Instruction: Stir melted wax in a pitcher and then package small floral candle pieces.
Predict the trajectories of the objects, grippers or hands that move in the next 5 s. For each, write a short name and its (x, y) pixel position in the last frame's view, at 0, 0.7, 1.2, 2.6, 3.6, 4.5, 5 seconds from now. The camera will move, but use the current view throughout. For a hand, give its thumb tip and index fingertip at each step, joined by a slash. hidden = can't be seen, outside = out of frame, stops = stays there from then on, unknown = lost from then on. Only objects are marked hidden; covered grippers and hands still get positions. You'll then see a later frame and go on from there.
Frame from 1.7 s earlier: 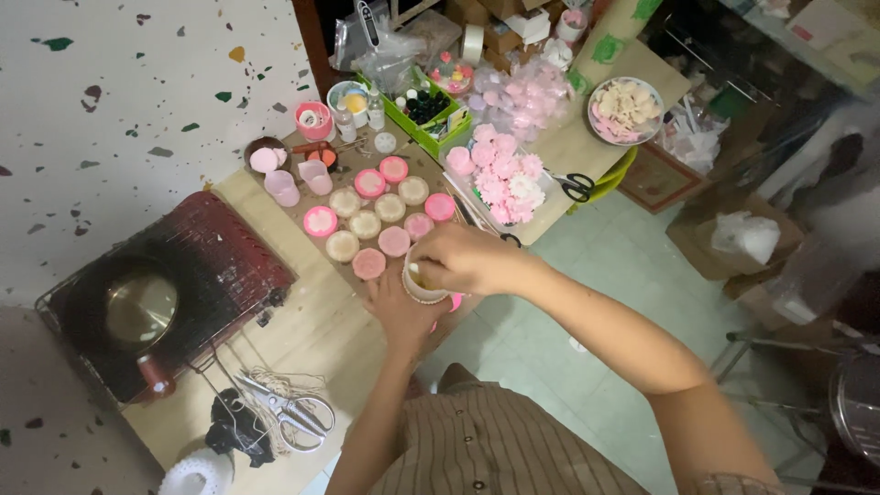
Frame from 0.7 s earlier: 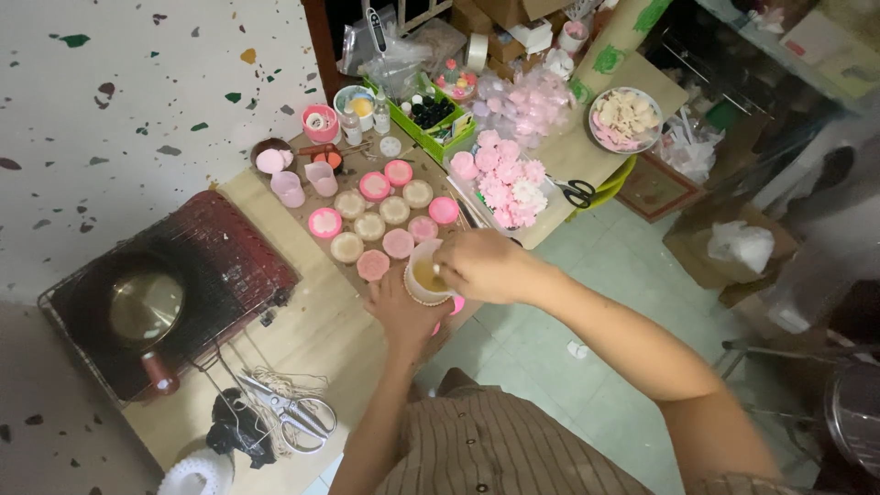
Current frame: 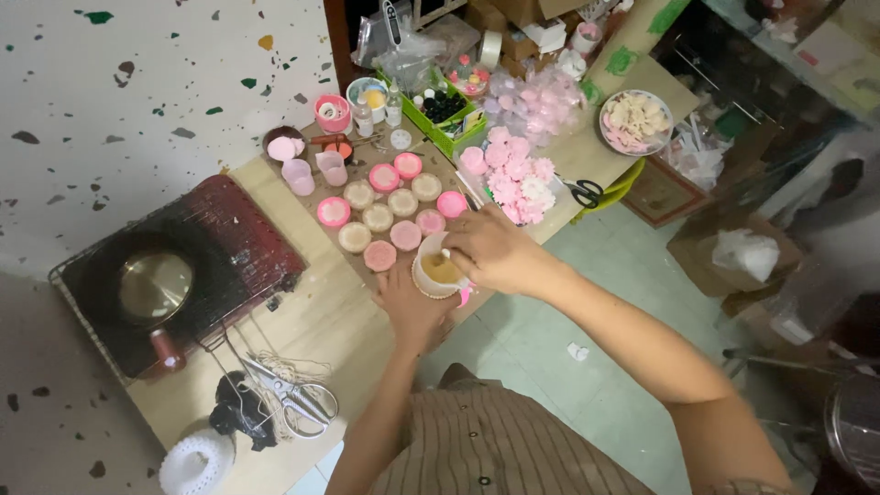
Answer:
translucent plastic pitcher: (439, 268) (422, 267) (407, 255) (417, 253) (422, 253) (428, 254) (430, 253)
metal stirring stick: (443, 258) (418, 261) (401, 251) (420, 245) (419, 241) (425, 250) (428, 252)
left hand: (461, 298)/(423, 256) (441, 293)/(403, 256) (435, 288)/(390, 245) (441, 283)/(397, 241) (445, 281)/(400, 240) (447, 283)/(408, 242) (448, 284)/(409, 243)
right hand: (452, 259)/(448, 251) (427, 255)/(421, 250) (408, 244)/(401, 238) (420, 234)/(424, 230) (430, 232)/(421, 226) (432, 247)/(424, 241) (438, 247)/(430, 242)

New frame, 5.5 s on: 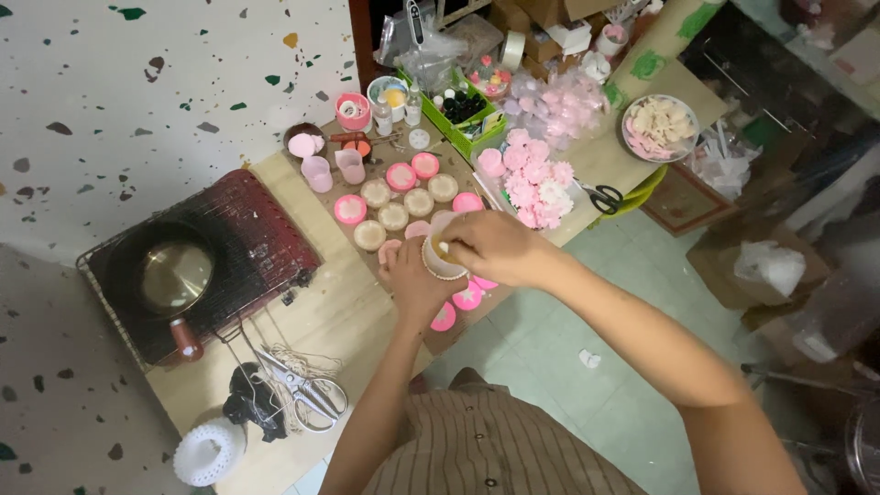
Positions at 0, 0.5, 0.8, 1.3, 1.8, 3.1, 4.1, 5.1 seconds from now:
translucent plastic pitcher: (445, 250) (447, 250) (447, 252) (449, 255) (450, 249) (453, 253) (455, 256) (462, 270)
metal stirring stick: (445, 249) (450, 254) (450, 254) (453, 255) (451, 252) (456, 243) (462, 241) (487, 263)
right hand: (454, 252)/(449, 247) (457, 258)/(454, 252) (460, 258)/(451, 249) (463, 259)/(457, 252) (461, 256)/(458, 249) (467, 245)/(459, 234) (475, 235)/(471, 223) (459, 302)/(461, 270)

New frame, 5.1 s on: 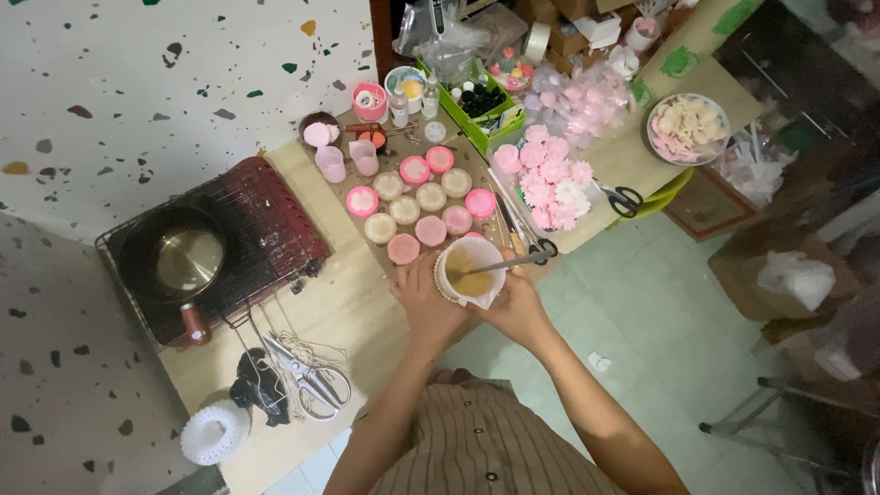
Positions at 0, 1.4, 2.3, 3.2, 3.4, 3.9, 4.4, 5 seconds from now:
translucent plastic pitcher: (472, 271) (479, 281) (497, 297) (495, 291) (493, 287) (491, 273) (486, 264) (487, 254)
metal stirring stick: (498, 265) (507, 296) (534, 306) (527, 306) (523, 290) (504, 279) (497, 281) (503, 251)
left hand: (480, 290)/(443, 253) (491, 307)/(450, 262) (497, 302)/(457, 241) (488, 287)/(454, 232) (487, 281)/(452, 228) (483, 271)/(451, 216) (478, 263)/(446, 214) (482, 255)/(443, 204)
right hand: (467, 304)/(471, 271) (524, 311)/(520, 286) (573, 357)/(579, 332) (566, 374)/(558, 351) (553, 353)/(554, 320) (538, 333)/(539, 312) (530, 325)/(535, 301) (534, 311)/(539, 289)

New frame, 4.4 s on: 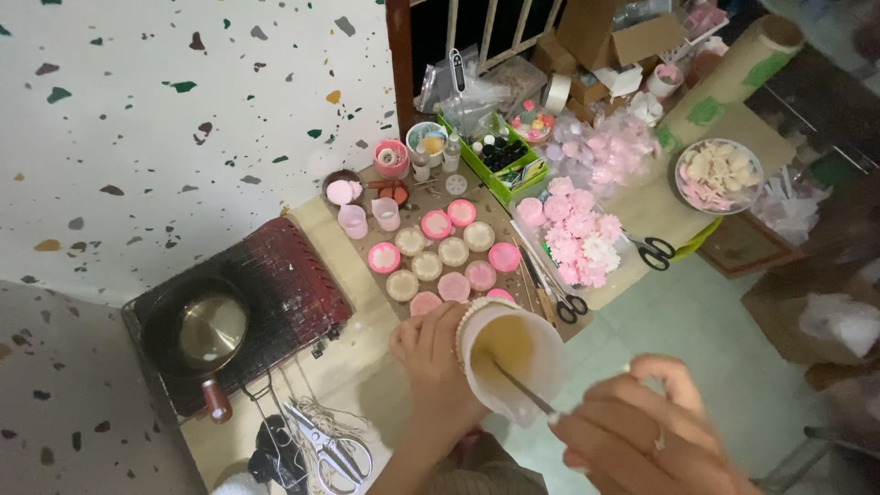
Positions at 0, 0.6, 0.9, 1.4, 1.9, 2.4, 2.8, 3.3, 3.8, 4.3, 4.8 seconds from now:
translucent plastic pitcher: (510, 357) (511, 346) (509, 342) (510, 338) (496, 326) (483, 313) (481, 309) (480, 304) (483, 310) (483, 310) (473, 313)
metal stirring stick: (524, 389) (529, 354) (521, 358) (521, 372) (507, 355) (493, 327) (491, 304) (491, 303) (488, 315) (479, 302) (471, 306)
left hand: (501, 353)/(465, 304) (505, 344)/(461, 294) (503, 341)/(465, 292) (504, 339)/(466, 290) (512, 355)/(458, 294) (503, 350)/(459, 292) (497, 342)/(459, 288) (497, 336)/(460, 286) (498, 341)/(460, 288) (495, 341)/(458, 289) (490, 345)/(449, 292)
right hand: (564, 444)/(569, 423) (567, 428)/(572, 408) (567, 424)/(567, 400) (554, 430)/(565, 408) (547, 373)/(535, 355) (504, 318)/(501, 304) (497, 290)/(493, 274) (495, 286)/(488, 270) (489, 297)/(492, 290) (491, 287)/(483, 272) (476, 296)/(477, 287)

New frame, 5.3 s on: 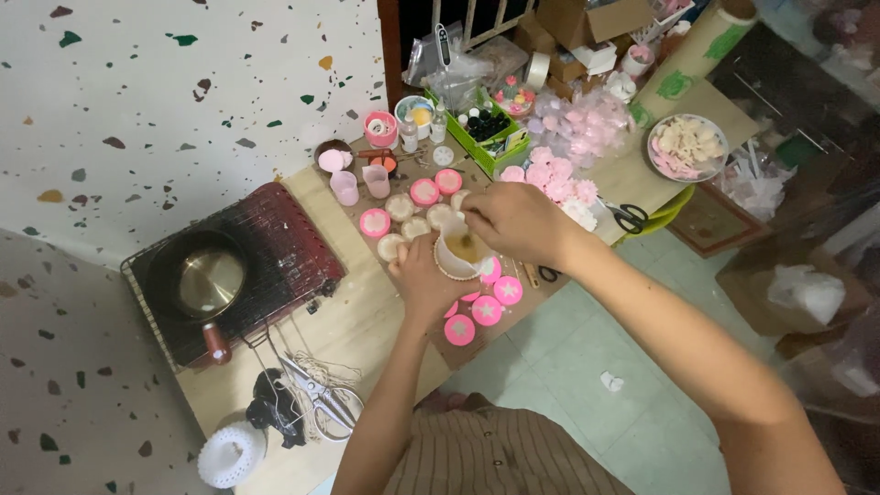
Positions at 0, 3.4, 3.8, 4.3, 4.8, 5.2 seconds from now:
translucent plastic pitcher: (463, 247) (337, 312) stops
metal stirring stick: (469, 234) hidden (412, 258) (412, 258) hidden hidden
roll of plastic wrap with green print: (692, 63) (692, 63) (696, 54) (736, 68) (616, 192) (608, 200)
bowl of cream and pink wax shapes: (686, 147) (639, 139) (658, 139) stops
left hand: (480, 286)/(442, 237) (531, 326)/(518, 331) (596, 261)/(586, 257) (586, 215)/(584, 218) (541, 208)/(541, 212) (537, 215)/(530, 219)
right hand: (468, 220)/(468, 214) (687, 111)/(693, 107) (680, 74)/(685, 49) (739, 45)/(736, 41) (657, 168)/(648, 170) (640, 180)/(629, 184)

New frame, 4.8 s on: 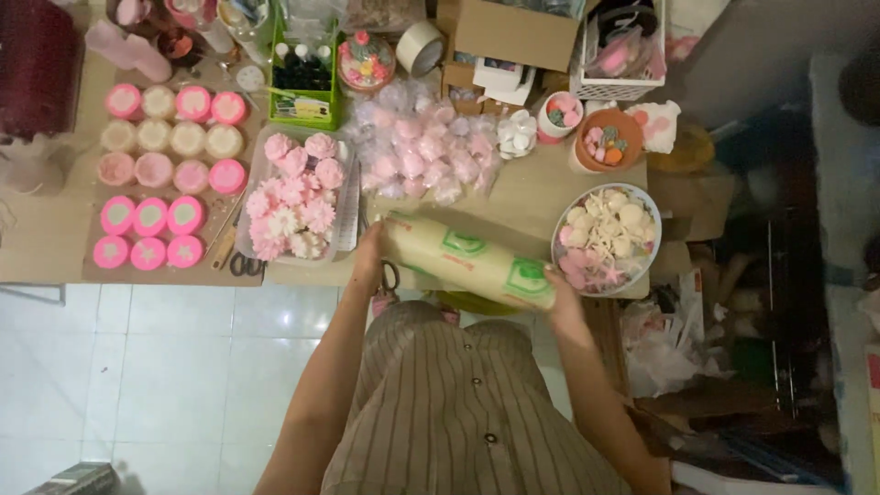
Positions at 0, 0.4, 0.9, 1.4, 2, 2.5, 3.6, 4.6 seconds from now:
left hand: (377, 221)/(389, 227) (369, 225)/(384, 227) (386, 242)/(392, 235) (391, 235)/(388, 232) (391, 228)/(387, 223) (390, 225)/(386, 221) (389, 226)/(386, 220) (396, 223)/(391, 223)
right hand: (550, 268)/(543, 264) (538, 268)/(529, 265) (510, 258)/(527, 238) (443, 243)/(443, 228) (444, 226)/(445, 220) (443, 234)/(445, 219) (445, 225)/(448, 222) (464, 233)/(454, 228)

